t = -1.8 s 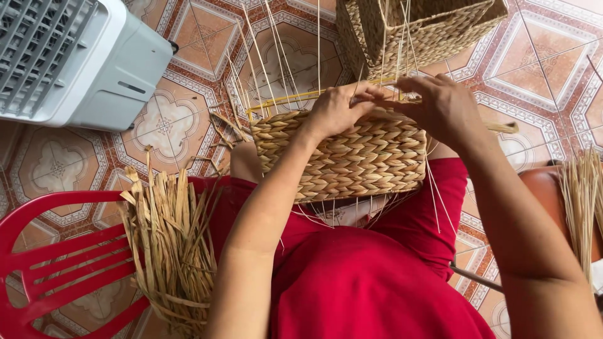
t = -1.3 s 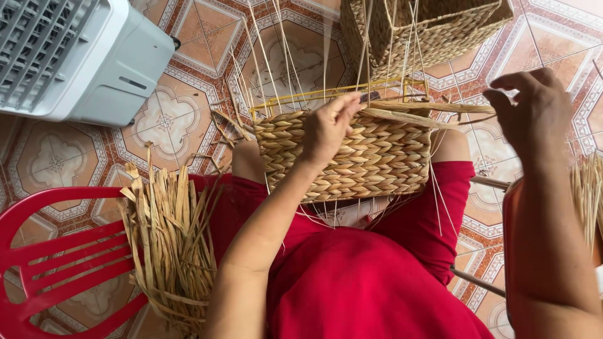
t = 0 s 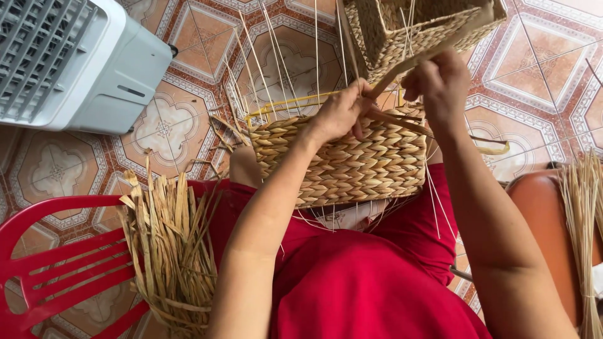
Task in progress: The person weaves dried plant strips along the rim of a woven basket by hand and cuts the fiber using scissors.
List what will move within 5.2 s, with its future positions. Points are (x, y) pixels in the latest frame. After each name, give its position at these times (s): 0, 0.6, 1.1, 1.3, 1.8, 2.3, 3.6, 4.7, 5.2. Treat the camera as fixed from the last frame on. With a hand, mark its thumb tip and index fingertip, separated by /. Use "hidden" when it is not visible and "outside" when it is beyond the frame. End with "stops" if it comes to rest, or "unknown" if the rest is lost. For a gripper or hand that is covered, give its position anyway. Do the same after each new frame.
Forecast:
dried plant strip: (429, 53) (409, 99) (392, 114) (397, 111) (418, 77) (429, 84) (474, 52) (429, 102) (441, 100)
left hand: (370, 99)/(373, 102) (382, 104)/(390, 98) (368, 102)/(367, 91) (385, 110)/(381, 88) (384, 101)/(385, 92) (393, 98)/(388, 99) (404, 95)/(395, 99) (408, 93)/(411, 95) (401, 97)/(403, 83)
right hand: (426, 59)/(417, 60) (429, 99)/(429, 83) (400, 132)/(412, 118) (409, 118)/(410, 115) (404, 93)/(405, 98) (441, 90)/(435, 95) (417, 99)/(424, 93) (450, 99)/(449, 98) (416, 122)/(423, 116)

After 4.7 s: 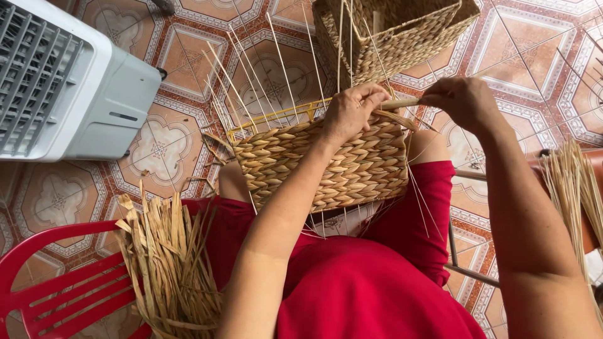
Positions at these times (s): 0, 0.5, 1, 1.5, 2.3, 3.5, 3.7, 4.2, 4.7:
dried plant strip: (405, 103) (415, 100) (411, 98) (396, 57) (388, 94) (376, 85) (363, 86) (387, 85) (413, 94)
left hand: (383, 97)/(387, 98) (376, 101)/(377, 87) (395, 104)/(392, 102) (393, 117)/(389, 113) (387, 118)/(384, 115) (384, 109)/(372, 107) (379, 105)/(371, 100) (366, 97)/(360, 82) (362, 108)/(364, 105)
right hand: (426, 98)/(426, 97) (394, 124)/(400, 117) (419, 92)/(425, 90) (398, 93)/(400, 89) (413, 103)/(410, 109) (392, 88)/(396, 80) (406, 85)/(402, 84) (408, 73)/(405, 79) (432, 80)/(430, 82)

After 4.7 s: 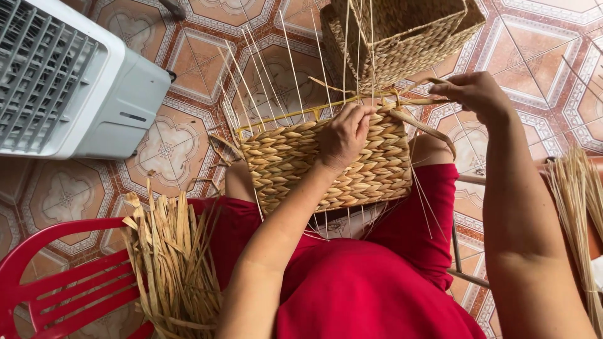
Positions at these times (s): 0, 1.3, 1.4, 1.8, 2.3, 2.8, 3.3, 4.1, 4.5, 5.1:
dried plant strip: (419, 101) (390, 65) (368, 55) (378, 49) (373, 47) (360, 73) (359, 82) (369, 73) (373, 54) (419, 22)
left hand: (369, 113)/(371, 111) (403, 98)/(396, 99) (400, 97)/(397, 97) (410, 93)/(400, 92) (408, 96)/(404, 98) (378, 102)/(372, 100) (383, 108)/(381, 101) (385, 108)/(385, 104) (383, 102)/(379, 93) (397, 99)/(398, 79)
right hand: (439, 87)/(437, 90) (471, 62)/(457, 50) (432, 91)/(424, 93) (408, 113)/(406, 107) (403, 101)/(405, 99) (403, 110)/(392, 103) (398, 117)/(384, 103) (395, 112)/(404, 95) (392, 106)/(391, 92) (402, 104)/(398, 98)

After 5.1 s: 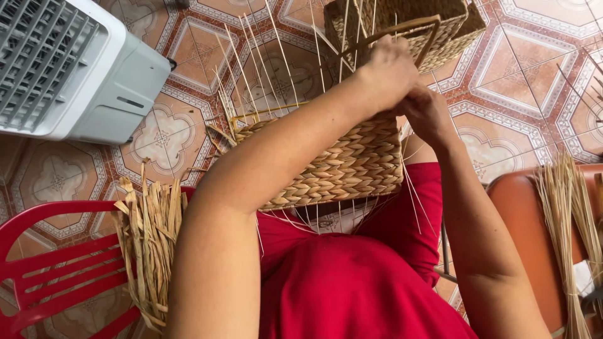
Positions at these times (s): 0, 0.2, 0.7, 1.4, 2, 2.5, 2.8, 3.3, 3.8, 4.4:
dried plant strip: (419, 24) (395, 40) (363, 167) (348, 184) (350, 182) (353, 181) (354, 184) (357, 121) (362, 43) (350, 114)
left hand: (395, 99)/(397, 79) (386, 124)/(383, 119) (367, 160)/(356, 161) (382, 103)/(377, 107) (354, 55)/(379, 74) (351, 119)/(348, 118) (279, 143)/(266, 152) (350, 136)/(363, 128) (360, 106)/(361, 104) (340, 110)/(337, 110)
right hand: (399, 103)/(396, 98) (399, 99)/(394, 90) (384, 99)/(383, 96) (389, 94)/(392, 89) (386, 93)/(388, 92) (386, 94)/(389, 94) (384, 97)/(386, 92) (382, 104)/(377, 97) (380, 101)/(383, 96) (373, 102)/(371, 100)

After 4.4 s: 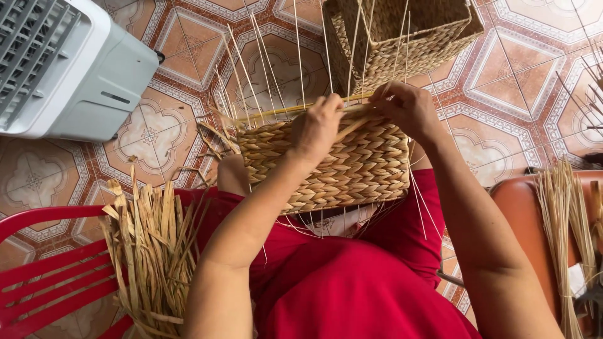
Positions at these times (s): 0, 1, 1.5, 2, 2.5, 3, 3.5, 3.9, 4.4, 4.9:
dried plant strip: (353, 113) (283, 113) (277, 164) (312, 143) (287, 118) (354, 57) (317, 116) (323, 118) (292, 115) (268, 119)
left hand: (343, 108)/(339, 108) (355, 112)/(347, 115) (349, 92)/(364, 85) (298, 136)/(295, 135) (323, 112)/(322, 110) (352, 89)/(354, 91) (316, 116)/(308, 111) (329, 152)/(320, 107) (267, 106)/(248, 95) (343, 73)/(342, 78)
right hand: (377, 102)/(375, 99) (366, 99)/(368, 95) (367, 94)/(368, 94) (363, 96)/(370, 92) (352, 111)/(350, 101) (359, 103)/(359, 97) (350, 106)/(346, 107) (355, 94)/(356, 92) (340, 109)/(339, 107) (349, 99)/(350, 98)

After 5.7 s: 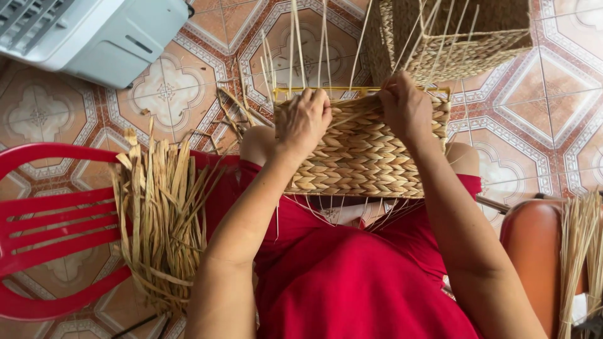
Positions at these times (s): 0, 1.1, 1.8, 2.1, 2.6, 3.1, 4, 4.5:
woven basket with yellow wire frame: (360, 146) (343, 155) (381, 152) (377, 154) (374, 151) (372, 150) stops
dried plant strip: (344, 111) (328, 144) (352, 134) (349, 137) (392, 121) hidden hidden (336, 70)
dried plant strip: hidden (167, 161) (66, 86) (250, 102) (300, 142) (306, 133) (282, 146) (290, 148)
left hand: (325, 106)/(320, 105) (184, 169)/(176, 161) (65, 96)/(80, 94) (245, 94)/(247, 85) (383, 134)/(380, 125) (395, 111)/(391, 107) (366, 107)/(372, 97) (350, 114)/(358, 104)
right hand: (384, 87)/(389, 84) (455, 149)/(453, 138) (466, 144)/(466, 133) (474, 142)/(485, 133) (403, 124)/(401, 119) (406, 127)/(412, 125) (411, 85)/(416, 87) (382, 104)/(386, 101)

